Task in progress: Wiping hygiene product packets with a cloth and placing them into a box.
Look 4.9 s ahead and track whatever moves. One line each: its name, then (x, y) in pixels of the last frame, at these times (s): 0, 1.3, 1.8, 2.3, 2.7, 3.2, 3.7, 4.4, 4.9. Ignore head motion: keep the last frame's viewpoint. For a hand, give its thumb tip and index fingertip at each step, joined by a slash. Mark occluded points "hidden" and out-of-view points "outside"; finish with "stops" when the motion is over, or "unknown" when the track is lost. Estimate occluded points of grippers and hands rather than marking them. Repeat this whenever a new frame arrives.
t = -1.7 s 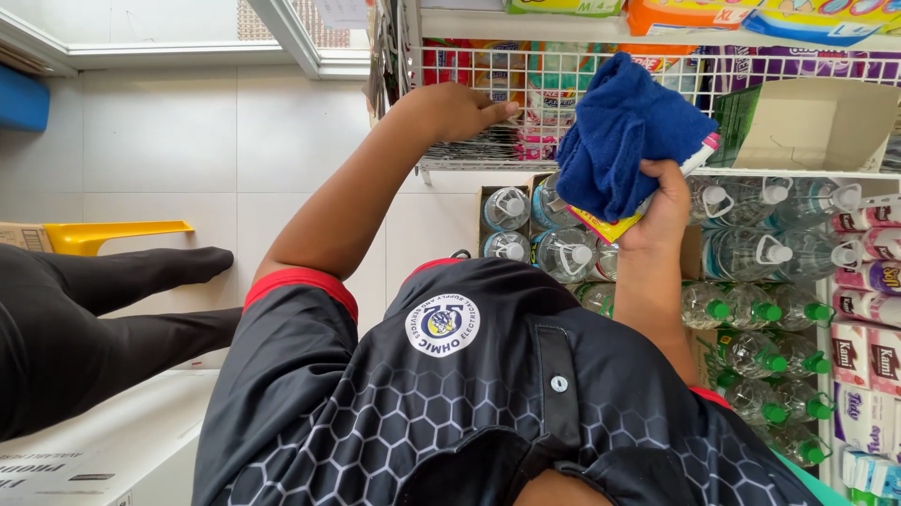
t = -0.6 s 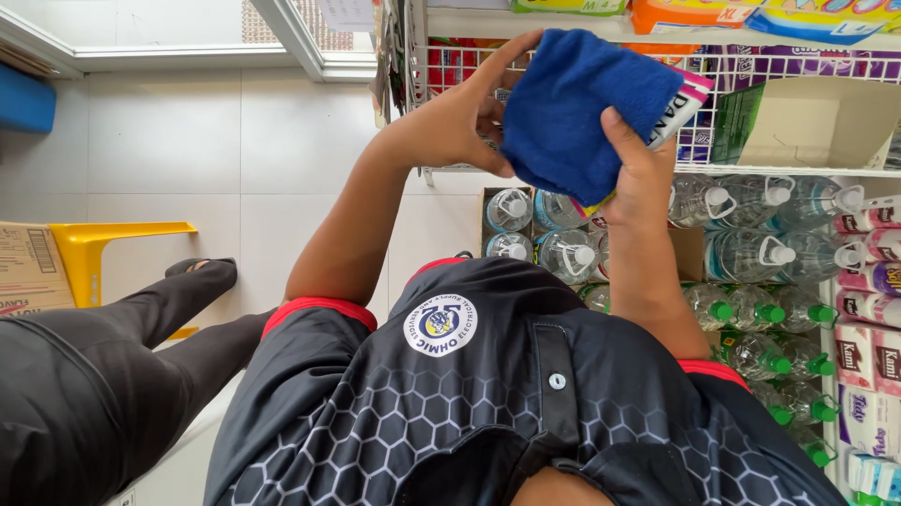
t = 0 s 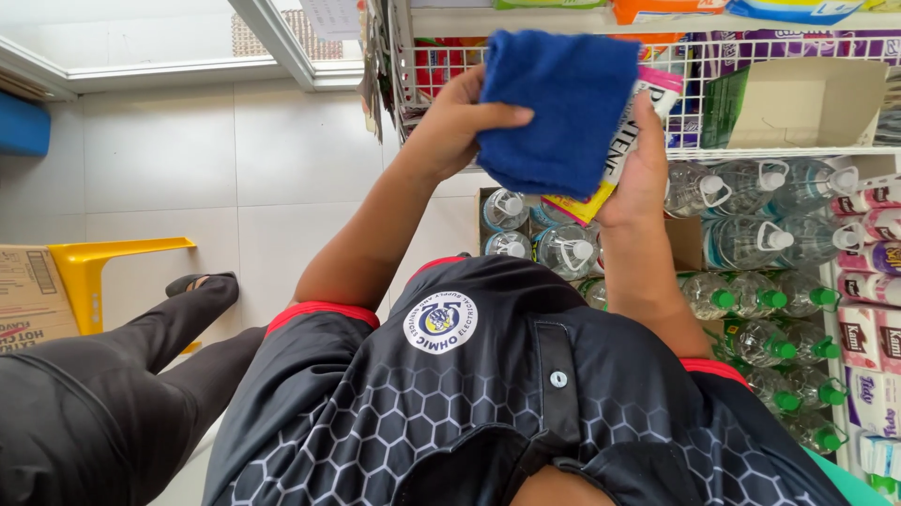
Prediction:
blue cloth: (555, 112) (491, 41) (530, 149) (592, 120) (590, 76) (509, 70) (543, 82) (554, 93) (583, 69)
pink and white Pantene sachet: (619, 148) (553, 117) (581, 113) (548, 27) (572, 185) (567, 110) (539, 188) (597, 90) (531, 73)
pink and white Pantene sachet: hidden (614, 92) (580, 76) (621, 30) (625, 51) (631, 82) (595, 117) (633, 99) (661, 111)
left hand: (522, 120)/(534, 70) (519, 89)/(514, 57) (523, 146)/(521, 127) (595, 221)/(615, 113) (628, 152)/(635, 55) (544, 116)/(504, 38) (560, 120)/(561, 53) (588, 148)/(584, 86) (512, 82)/(515, 61)
right hand: (638, 99)/(607, 75) (577, 88)/(565, 67) (612, 63)/(540, 67) (618, 86)/(568, 64) (614, 96)/(569, 42) (609, 92)/(552, 78) (562, 134)/(539, 104) (645, 120)/(601, 72) (728, 96)/(685, 48)

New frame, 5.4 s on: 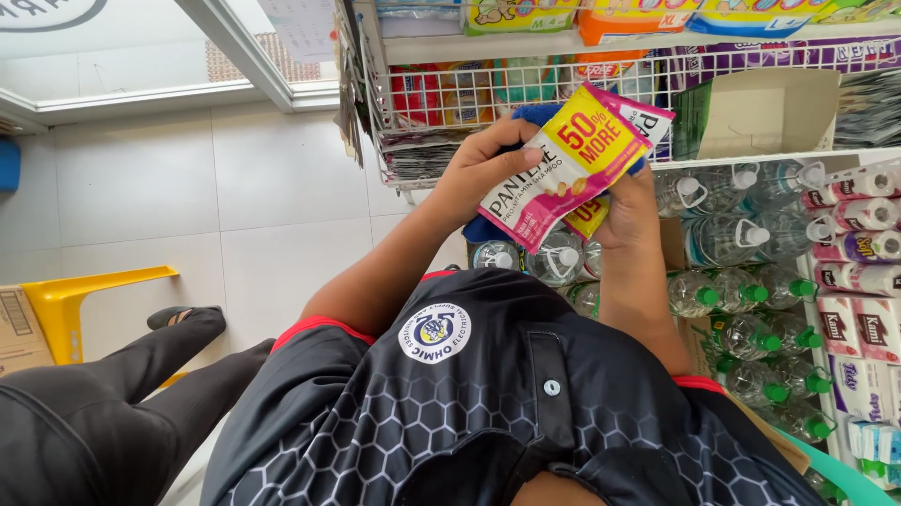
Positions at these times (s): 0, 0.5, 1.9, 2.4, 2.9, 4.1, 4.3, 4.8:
blue cloth: (532, 121) (625, 145) (601, 152) (547, 156) (566, 153) (471, 69) (570, 97) (576, 167)
pink and white Pantene sachet: (563, 166) (511, 61) hidden hidden hidden hidden hidden hidden
pink and white Pantene sachet: (628, 141) (691, 159) (669, 157) (610, 150) (608, 99) (608, 148) (544, 206) (641, 97)
left hand: (534, 157)/(543, 153) (477, 55)/(489, 42) (512, 93)/(496, 97) (540, 181)/(536, 127) (548, 204)/(533, 163) (505, 110)/(453, 14) (597, 157)/(593, 36) (551, 226)/(595, 209)
right hand: (592, 163)/(591, 128) (671, 145)/(670, 121) (651, 155)/(652, 124) (593, 142)/(580, 126) (630, 116)/(580, 86) (624, 113)/(587, 122) (591, 98)/(557, 59) (645, 74)/(600, 66)

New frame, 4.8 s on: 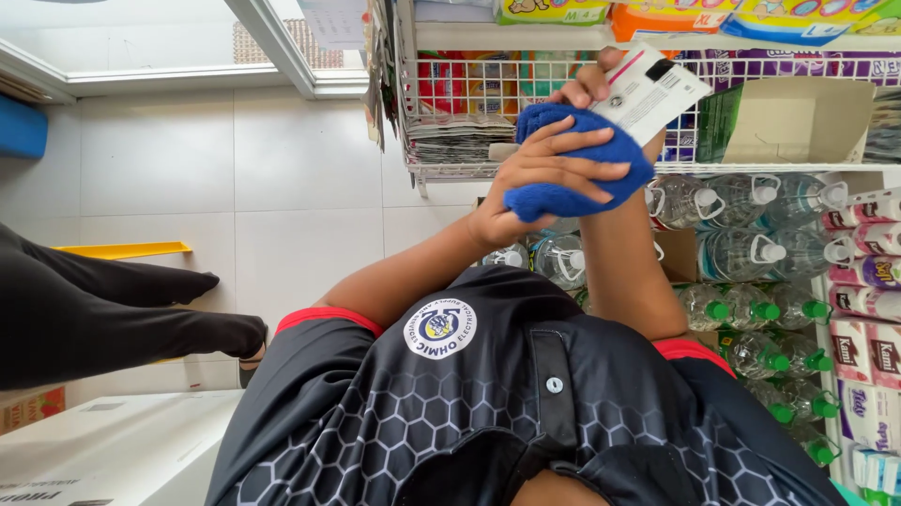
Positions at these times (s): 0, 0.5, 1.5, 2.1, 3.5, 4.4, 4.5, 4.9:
blue cloth: (580, 162) (367, 165) (387, 172) (401, 154) (750, 286) (806, 290) (799, 286) (801, 282)
pink and white Pantene sachet: (645, 96) (537, 75) hidden hidden hidden hidden hidden hidden
left hand: (555, 220)/(599, 205) (339, 173)/(380, 149) (378, 179)/(402, 144) (373, 138)/(396, 113) (761, 267)/(776, 251) (794, 284)/(801, 266) (787, 280)/(792, 267) (791, 277)/(795, 263)
right hand: (649, 72)/(604, 64) (563, 51)/(566, 38) (464, 111)/(469, 108) (505, 88)/(493, 82) (768, 340)/(757, 338) (764, 349)/(769, 327) (755, 345)/(760, 328) (752, 355)/(750, 348)

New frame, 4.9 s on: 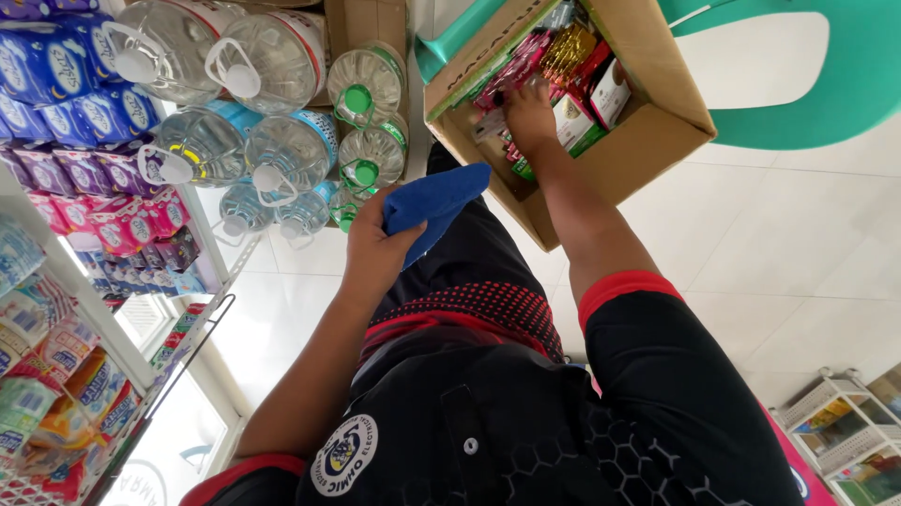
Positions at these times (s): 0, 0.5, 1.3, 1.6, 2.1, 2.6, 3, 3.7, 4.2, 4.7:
blue cloth: (434, 205) (379, 195) outside outside outside outside outside outside outside outside
pink and white Pantene sachet: hidden (604, 111) (303, 383) (265, 420) outside outside outside outside outside outside
pink and white Pantene sachet: hidden hidden hidden (233, 385) (184, 499) outside outside (86, 503) outside outside
left hand: (424, 225)/(410, 190) (396, 225)/(360, 196) outside outside outside outside outside outside outside outside
right hand: (514, 114)/(507, 104) (591, 113)/(597, 88) (286, 443)/(244, 366) (272, 420)/(234, 401) outside outside outside (212, 498)/(170, 489) outside outside

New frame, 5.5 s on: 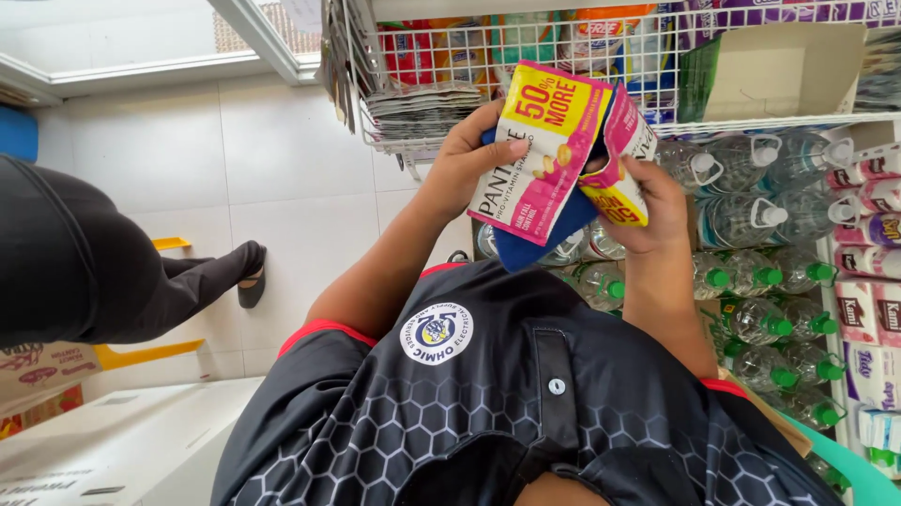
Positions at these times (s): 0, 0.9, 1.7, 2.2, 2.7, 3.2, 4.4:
blue cloth: (546, 232) (573, 152) (508, 161) (554, 82) (574, 81) (449, 31) (511, 184)
pink and white Pantene sachet: (538, 152) (487, 78) hidden hidden hidden hidden hidden
pink and white Pantene sachet: (621, 157) (642, 146) (592, 140) (622, 110) outside (558, 122) (627, 20)
left hand: (520, 145)/(530, 107) (473, 59)/(481, 58) (526, 138)/(525, 105) (538, 154)/(511, 126) (599, 156)/(600, 62) (442, 46)/(445, 1) (495, 206)/(515, 178)
right hand: (635, 155)/(600, 143) (651, 146)/(645, 120) (595, 151)/(582, 117) (654, 101)/(612, 60) (638, 133)/(568, 74) (577, 122)/(577, 109) outside

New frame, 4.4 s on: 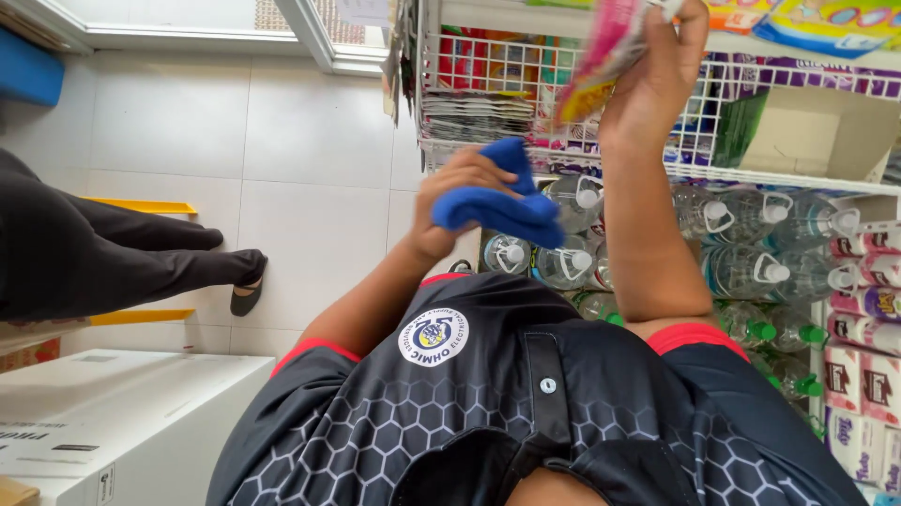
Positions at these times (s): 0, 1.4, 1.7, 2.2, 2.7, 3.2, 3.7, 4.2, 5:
blue cloth: (500, 204) (434, 191) (474, 173) (615, 203) (676, 186) (669, 211) (672, 236) (669, 232) (663, 239)
left hand: (484, 224)/(505, 199) (430, 233)/(441, 192) (428, 179)/(440, 153) (609, 203)/(615, 177) (678, 178)/(687, 150) (655, 187)/(674, 181) (663, 232)/(675, 228) (660, 232)/(672, 224) (655, 242)/(666, 231)
right hand: (666, 20)/(668, 5) (451, 95)/(462, 107) (593, 142)/(527, 118) (627, 212)/(637, 194) (689, 194)/(699, 189) (711, 305)/(702, 302) (654, 344)/(655, 319) (646, 356)/(643, 341) (639, 357)/(641, 336)

